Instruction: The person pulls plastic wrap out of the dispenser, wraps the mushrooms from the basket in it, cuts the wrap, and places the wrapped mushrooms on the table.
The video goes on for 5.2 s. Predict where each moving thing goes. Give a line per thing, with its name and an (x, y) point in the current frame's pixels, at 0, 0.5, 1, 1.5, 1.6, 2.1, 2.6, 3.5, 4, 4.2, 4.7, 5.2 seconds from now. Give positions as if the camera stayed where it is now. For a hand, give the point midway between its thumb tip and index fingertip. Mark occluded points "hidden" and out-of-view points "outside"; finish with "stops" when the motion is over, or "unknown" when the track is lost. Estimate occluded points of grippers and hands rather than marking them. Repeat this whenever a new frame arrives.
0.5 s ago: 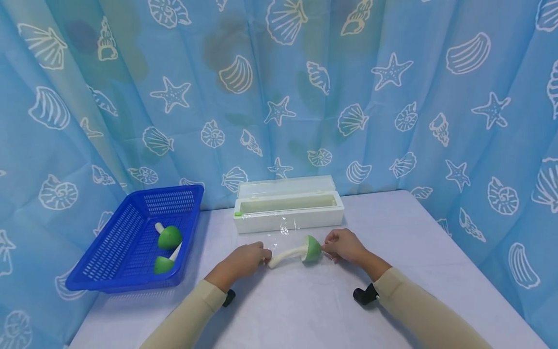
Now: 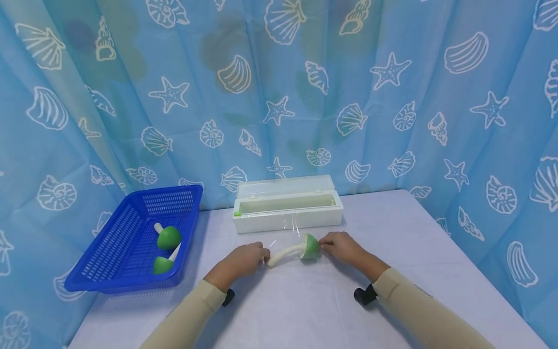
green-capped toy mushroom: (300, 249) (300, 249) (299, 246) (298, 238) (297, 236) (296, 231) (297, 233) (292, 195) (293, 183) (294, 180) (294, 175) (292, 171)
clear plastic wrap sheet: (290, 242) (290, 243) (291, 242) (289, 238) (288, 236) (287, 231) (288, 233) (285, 197) (286, 186) (286, 184) (286, 180) (284, 178)
left hand: (269, 260) (271, 263) (267, 255) (262, 246) (262, 244) (261, 239) (257, 234) (256, 195) (252, 181) (253, 177) (253, 172) (250, 170)
right hand: (323, 243) (323, 251) (325, 243) (326, 238) (325, 236) (325, 231) (330, 225) (327, 194) (328, 182) (330, 180) (331, 174) (329, 167)

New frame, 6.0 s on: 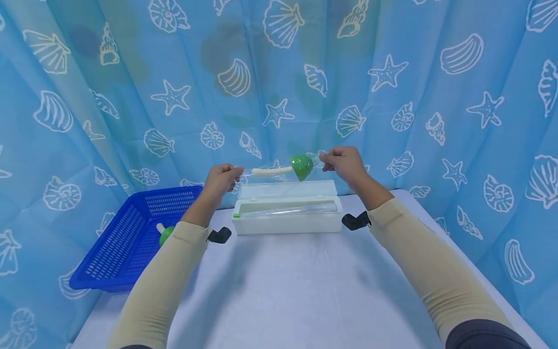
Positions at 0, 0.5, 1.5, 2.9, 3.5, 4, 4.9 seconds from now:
green-capped toy mushroom: (289, 170) (283, 173) (289, 259) (288, 250) (287, 236) stops
clear plastic wrap sheet: (282, 176) (281, 178) (288, 257) (288, 245) (281, 237) (319, 244) (319, 244)
left hand: (246, 172) (243, 176) (253, 258) (262, 243) (243, 223) (253, 209) (251, 215)
right hand: (324, 160) (328, 168) (333, 257) (324, 250) (314, 222) (274, 210) (250, 214)

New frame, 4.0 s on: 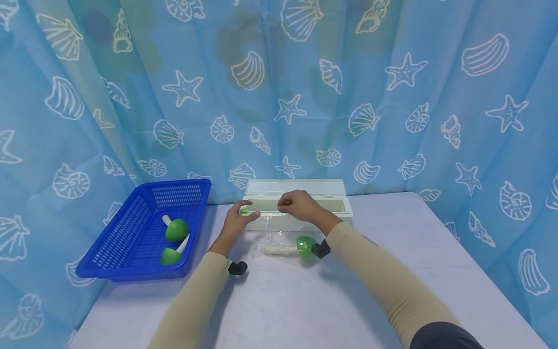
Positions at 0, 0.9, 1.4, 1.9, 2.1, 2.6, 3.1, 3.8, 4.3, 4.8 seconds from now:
right hand: (283, 207) (257, 211) (254, 212) (254, 210) (256, 210) (259, 211) (265, 209) (295, 208) (337, 204) (346, 203)

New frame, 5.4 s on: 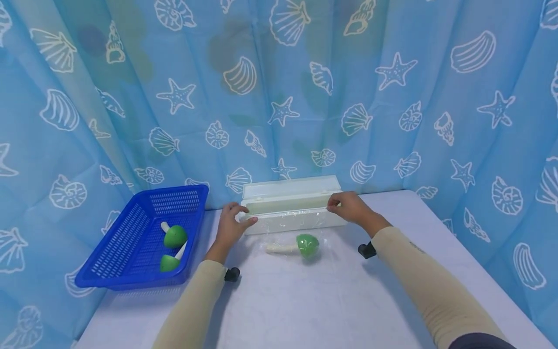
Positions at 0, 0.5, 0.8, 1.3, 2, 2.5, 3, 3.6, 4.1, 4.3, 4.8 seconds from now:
green-capped toy mushroom: (297, 247) (297, 247) (292, 245) (299, 234) (302, 238) (307, 239) (299, 228) (305, 224) (303, 219) (304, 220) (308, 217)
clear plastic wrap sheet: (291, 237) (288, 238) (288, 239) (290, 237) (298, 242) (303, 242) (296, 231) (301, 227) (302, 224) stops
left hand: (259, 214) (267, 220) (275, 230) (276, 234) (295, 243) (297, 245) (290, 236) (298, 227) (298, 230) (292, 225) (311, 235)
right hand: (330, 207) (309, 219) (306, 227) (315, 222) (317, 222) (317, 224) (316, 227) (309, 207) (313, 203) stops

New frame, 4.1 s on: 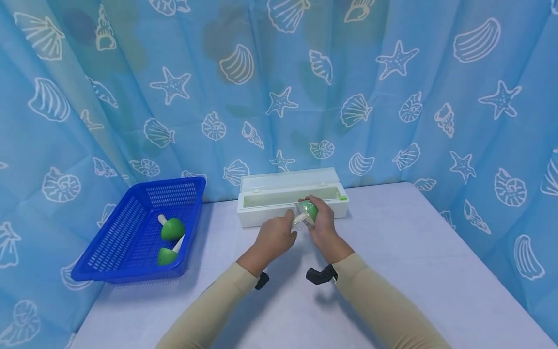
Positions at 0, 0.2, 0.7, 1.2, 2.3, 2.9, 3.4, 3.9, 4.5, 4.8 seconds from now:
green-capped toy mushroom: (303, 215) (303, 217) (307, 216) (304, 216) (304, 218) (307, 216) (321, 218) (320, 208) (395, 213) (417, 219)
clear plastic wrap sheet: (301, 217) (300, 217) (304, 218) (302, 217) (301, 221) (304, 219) (318, 219) (318, 211) (395, 215) (417, 221)
left hand: (297, 223) (291, 218) (310, 228) (310, 229) (301, 235) (306, 231) (309, 240) (315, 236) (271, 230) (255, 227)
right hand: (312, 196) (311, 198) (313, 196) (310, 195) (307, 199) (311, 196) (337, 187) (333, 194) (390, 192) (411, 200)

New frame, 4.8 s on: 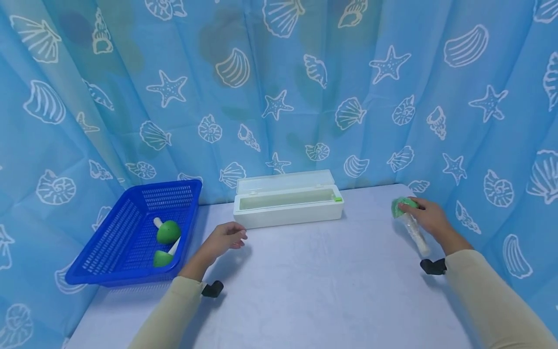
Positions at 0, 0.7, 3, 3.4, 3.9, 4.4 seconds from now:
green-capped toy mushroom: (409, 219) (400, 228) stops
clear plastic wrap sheet: (411, 222) hidden (411, 234) stops
left hand: (252, 229) (240, 213) (241, 211) (238, 212) stops
right hand: (405, 201) (386, 195) (333, 191) (333, 193) (334, 193) (335, 198)

